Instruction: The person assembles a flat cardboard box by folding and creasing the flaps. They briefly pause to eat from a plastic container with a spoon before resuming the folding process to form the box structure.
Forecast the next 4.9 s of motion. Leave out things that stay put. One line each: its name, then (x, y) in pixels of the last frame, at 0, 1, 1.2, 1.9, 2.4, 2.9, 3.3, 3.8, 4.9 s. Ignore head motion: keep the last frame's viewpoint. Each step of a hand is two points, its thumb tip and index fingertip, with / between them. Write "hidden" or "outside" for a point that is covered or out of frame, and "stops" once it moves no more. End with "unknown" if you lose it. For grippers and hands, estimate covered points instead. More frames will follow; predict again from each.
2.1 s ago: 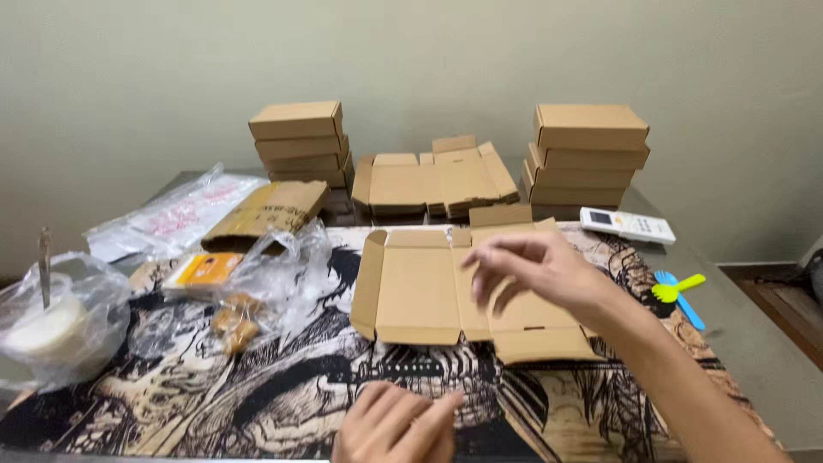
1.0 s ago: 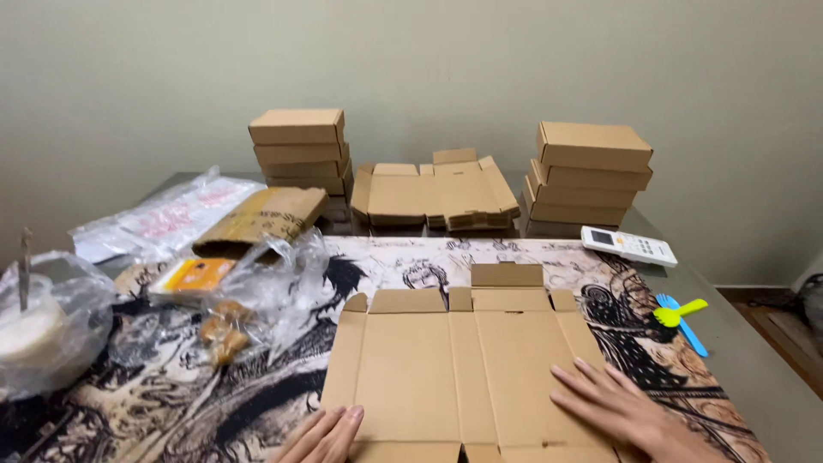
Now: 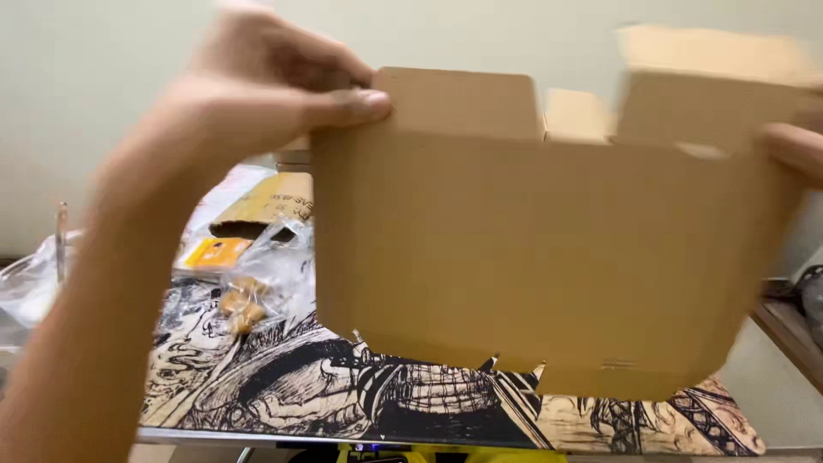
flat cardboard box blank: (553, 231) (472, 300) (475, 303) (467, 296) (472, 296) (472, 294) (472, 293) (474, 294) (479, 289)
left hand: (390, 109)/(377, 94) (541, 339)/(536, 295) (500, 254)/(502, 249) (441, 250)/(429, 235) (440, 254)/(418, 237) (442, 257)/(422, 235) (434, 254)/(420, 238) (428, 251)/(414, 251) (430, 252)/(421, 242)
right hand: (754, 133)/(759, 95) (489, 244)/(494, 223) (491, 247)/(495, 228) (494, 243)/(498, 228) (497, 244)/(501, 234) (498, 243)/(502, 234) (493, 251)/(497, 251) outside outside

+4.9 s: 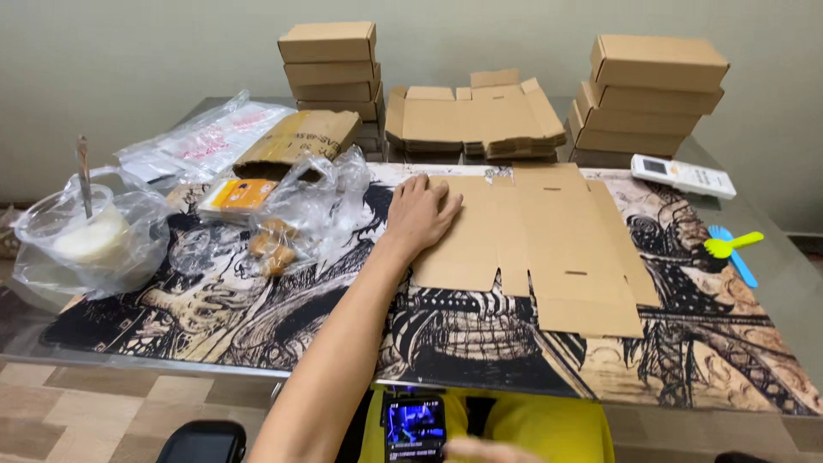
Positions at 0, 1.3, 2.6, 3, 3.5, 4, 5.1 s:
left hand: (460, 198)/(448, 187) (478, 208)/(462, 184) (564, 276)/(552, 224) (564, 276)/(551, 224) (567, 273)/(552, 223) (564, 279)/(554, 227) (584, 290)/(564, 232)
right hand: outside/(463, 457) (513, 194)/(524, 174) (556, 198)/(561, 188) (571, 249)/(573, 231) (567, 205)/(577, 187) (572, 247)/(576, 222) (503, 189)/(516, 171)

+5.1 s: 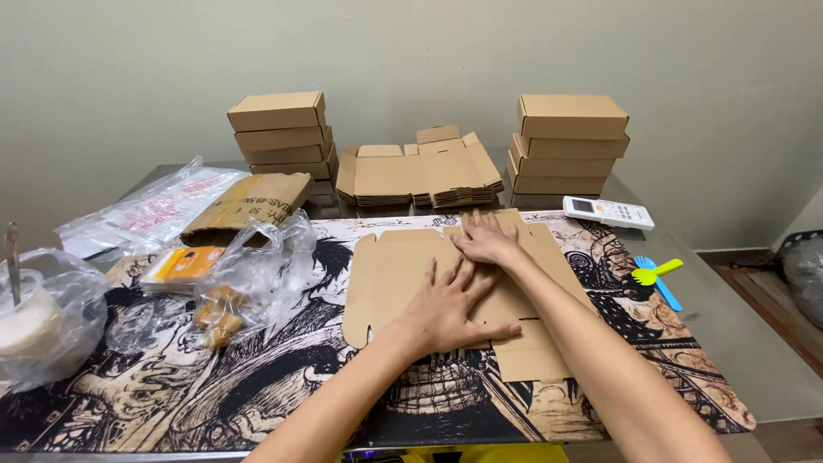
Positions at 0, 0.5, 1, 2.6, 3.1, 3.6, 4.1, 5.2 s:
flat cardboard box blank: (465, 289) (469, 286) (470, 284) (438, 298) stops
plastic cup of white food in a clear bag: (23, 322) (23, 322) (23, 322) (52, 363) (325, 414) (380, 430) (375, 436) (381, 432)
metal spoon: (14, 264) (14, 264) (14, 264) (75, 271) (336, 407) (418, 434) (454, 447) (457, 385)
left hand: (521, 329)/(502, 273) (443, 297)/(441, 270) (429, 263)/(409, 236) (139, 355)/(59, 319) (375, 449)/(335, 374) outside/(377, 387) outside/(374, 393) outside/(371, 391)
right hand: (451, 234)/(463, 216) (452, 231)/(465, 213) (452, 231)/(464, 214) (336, 259)/(321, 237) (342, 412)/(338, 399) unknown

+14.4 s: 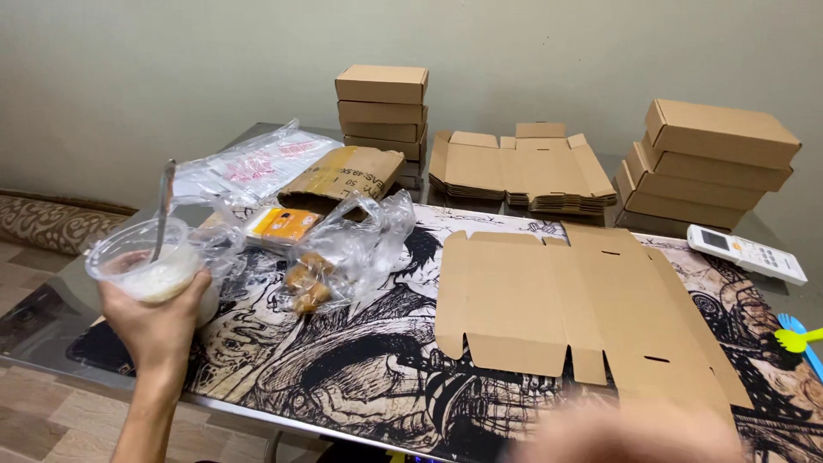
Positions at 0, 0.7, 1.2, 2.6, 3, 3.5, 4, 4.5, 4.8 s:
plastic cup of white food in a clear bag: (152, 268) (156, 268) (151, 267) (146, 260) (146, 260) (138, 257) (139, 261) (135, 262) (140, 268)
left hand: (210, 269)/(141, 252) (214, 275)/(142, 252) (212, 277)/(139, 254) (209, 273)/(141, 246) (207, 273)/(138, 245) (198, 270)/(129, 244) (209, 270)/(130, 244) (206, 274)/(114, 239) (205, 281)/(90, 242)
right hand: (476, 402)/(492, 412) (363, 255)/(362, 256) (363, 262)/(369, 260) (592, 372)/(560, 364) (459, 287)/(445, 279) (372, 262)/(370, 258) (379, 243)/(381, 258) (467, 288)/(441, 279) (534, 328)/(502, 316)

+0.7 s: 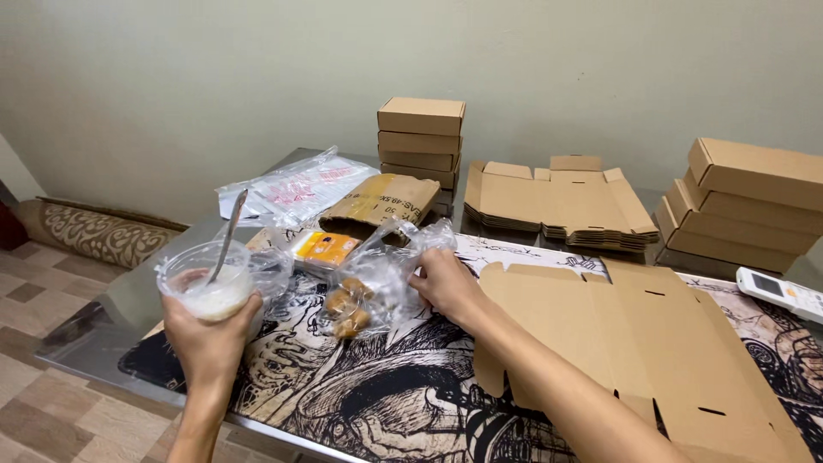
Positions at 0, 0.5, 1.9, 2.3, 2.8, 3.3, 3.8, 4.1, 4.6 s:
plastic cup of white food in a clear bag: (212, 287) (208, 286) (203, 278) (204, 278) (197, 275) (197, 279) (196, 281) (200, 286) (204, 288)
left hand: (263, 295)/(201, 270) (262, 297)/(198, 272) (258, 293)/(199, 264) (257, 293)/(196, 263) (250, 290)/(189, 262) (259, 290)/(189, 262) (258, 295)/(178, 258) (258, 302)/(158, 259) (252, 309)/(110, 238)
right hand: (402, 281)/(401, 283) (402, 289)/(407, 287) (651, 422)/(614, 410) (508, 322)/(491, 312) (411, 289)/(408, 285) (420, 271)/(420, 286) (520, 325)/(490, 313) (594, 372)/(556, 356) (423, 275)/(427, 285)

